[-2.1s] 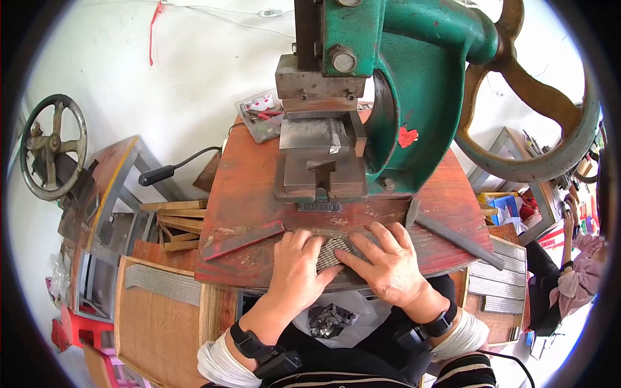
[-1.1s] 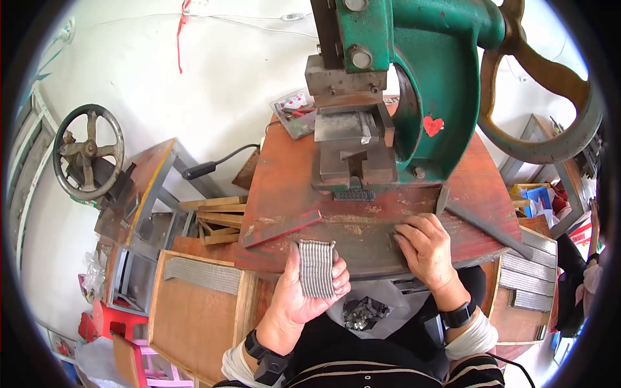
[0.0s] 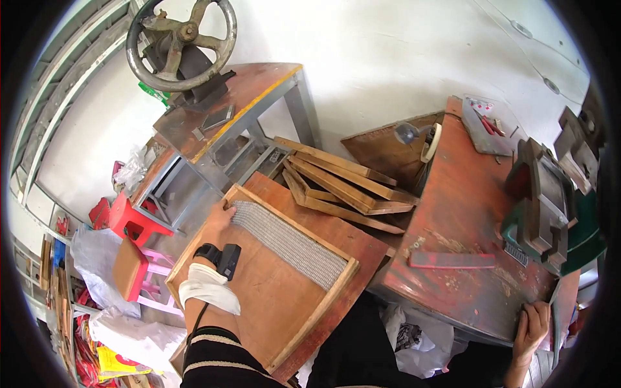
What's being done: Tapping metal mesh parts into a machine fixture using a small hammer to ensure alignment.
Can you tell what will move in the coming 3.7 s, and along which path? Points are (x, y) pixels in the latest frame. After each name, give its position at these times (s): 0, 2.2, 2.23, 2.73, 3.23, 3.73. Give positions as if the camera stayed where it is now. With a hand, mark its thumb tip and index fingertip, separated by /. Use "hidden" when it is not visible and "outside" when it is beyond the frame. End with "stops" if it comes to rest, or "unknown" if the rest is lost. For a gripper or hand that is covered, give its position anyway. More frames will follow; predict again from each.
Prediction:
bundle of metal mesh strips: hidden (492, 294) (489, 293) (485, 292) (554, 201) (553, 182)
left hand: (233, 206)/(226, 201) (482, 310)/(496, 277) (480, 311)/(496, 277) (469, 308)/(487, 275) (543, 211)/(547, 172) (460, 252)/(463, 216)
right hand: (526, 315)/(528, 309) (465, 331)/(508, 290) (465, 328)/(508, 288) (487, 310)/(501, 275) (556, 227)/(569, 193) (559, 201)/(567, 198)

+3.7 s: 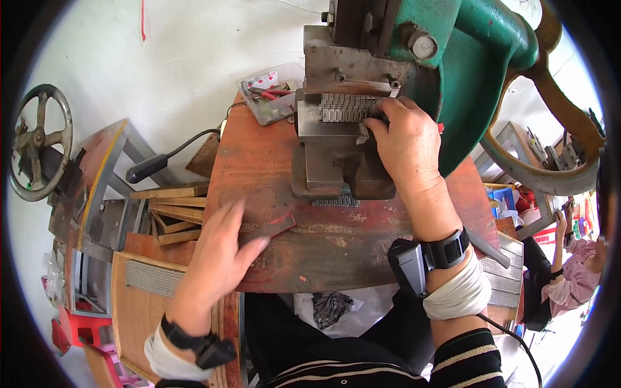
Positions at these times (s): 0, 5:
bundle of metal mesh strips: (348, 108) (337, 92)
flat red metal bar: (264, 231) (243, 229)
left hand: (262, 231)/(247, 198) (238, 233)/(208, 211)
right hand: (369, 121)/(380, 112) (574, 230)/(579, 216)

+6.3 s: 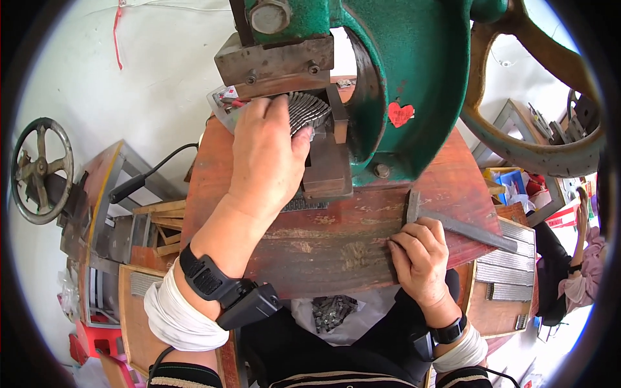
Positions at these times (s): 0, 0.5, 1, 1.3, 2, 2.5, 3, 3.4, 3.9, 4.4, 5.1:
bundle of metal mesh strips: (304, 111) (312, 266) (323, 260) (318, 261) (324, 259) stops
left hand: (302, 127)/(289, 99) (309, 290)/(297, 251) (319, 284)/(312, 240) (315, 281)/(301, 236) (316, 283)/(308, 247) (317, 282)/(304, 247) (318, 279)/(305, 249) (318, 276)/(307, 249) (319, 278)/(307, 250) stops
right hand: (392, 244)/(395, 236) (370, 271)/(373, 247) (341, 274)/(321, 227) (328, 284)/(305, 261) (342, 280)/(326, 261) (345, 278)/(329, 258) (332, 283)/(316, 263) (336, 285)/(316, 267) (348, 281)/(330, 267) (355, 284)/(330, 273) (363, 285)/(338, 267)

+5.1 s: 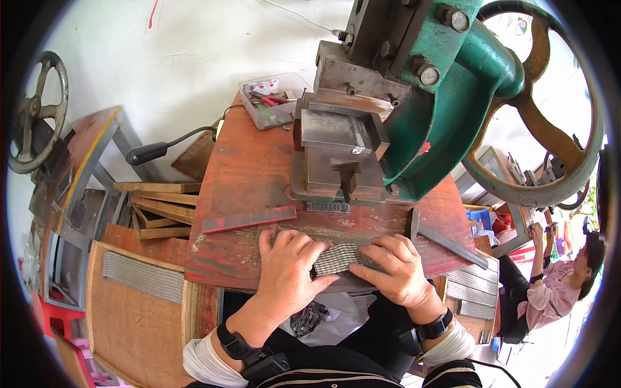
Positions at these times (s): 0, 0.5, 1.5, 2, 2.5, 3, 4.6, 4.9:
small metal hammer: (444, 242) (444, 242) (444, 242) (444, 242) (444, 242) (443, 242) (394, 245) (404, 246)
left hand: (333, 279)/(324, 248) (332, 279)/(324, 249) (333, 278)/(327, 246) (336, 276)/(330, 246) (341, 277)/(332, 246) stops
right hand: (372, 283)/(354, 265) (339, 289)/(330, 258) (348, 279)/(349, 244) (356, 278)/(353, 245) (357, 281)/(355, 244) (424, 250)/(429, 227) (385, 258)/(382, 233) (392, 258)/(392, 229)

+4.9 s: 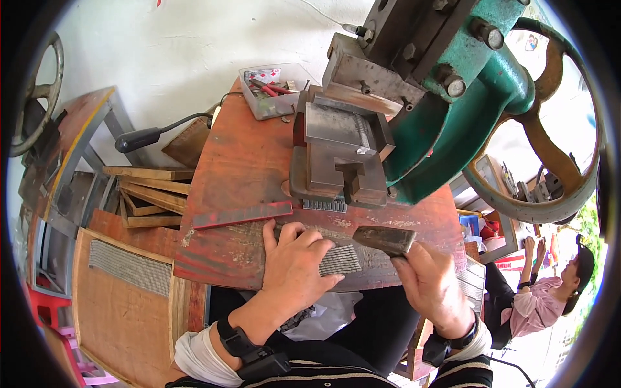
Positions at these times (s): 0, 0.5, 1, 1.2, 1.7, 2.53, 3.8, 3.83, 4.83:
bundle of metal mesh strips: (337, 260) (337, 260) (337, 259) (337, 261) (337, 259) (329, 259) (321, 262) stops
small metal hammer: (403, 252) (382, 257) (379, 249) (371, 254) (367, 246) (431, 245) (431, 245) (431, 245) (379, 262)
left hand: (336, 279)/(330, 246) (336, 279)/(330, 247) (336, 279)/(328, 245) (337, 279)/(328, 246) (336, 278)/(327, 246) (331, 283)/(317, 247) (323, 281)/(323, 249) stops
right hand: (389, 262)/(390, 234) (375, 267)/(375, 246) (372, 261)/(376, 240) (367, 265)/(371, 245) (371, 259)/(374, 238) (348, 278)/(337, 257) (347, 279)/(340, 258) (347, 278)/(340, 257) (378, 271)/(375, 252)

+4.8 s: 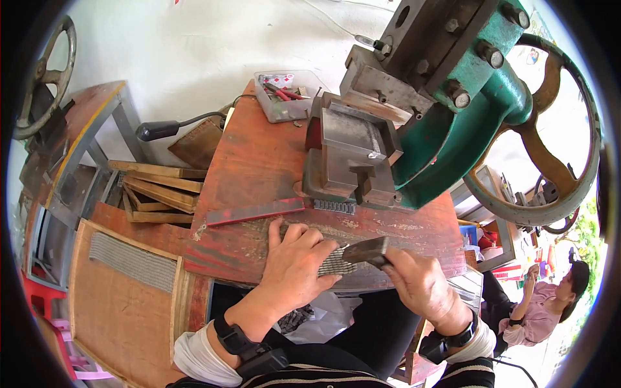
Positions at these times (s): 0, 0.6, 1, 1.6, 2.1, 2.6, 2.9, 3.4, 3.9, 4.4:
small metal hammer: (387, 261) (422, 256) (376, 261) (409, 243) (426, 248) (426, 248) (414, 247) (397, 262) (383, 264) (381, 258)
right hand: (385, 269)/(384, 251) (399, 271)/(401, 248) (388, 275)/(385, 252) (404, 254)/(405, 234) (360, 277)/(350, 258) (357, 278)/(350, 259) (400, 259)/(401, 238) (393, 274)/(392, 247) (388, 278)/(380, 249) (383, 276)/(380, 248)

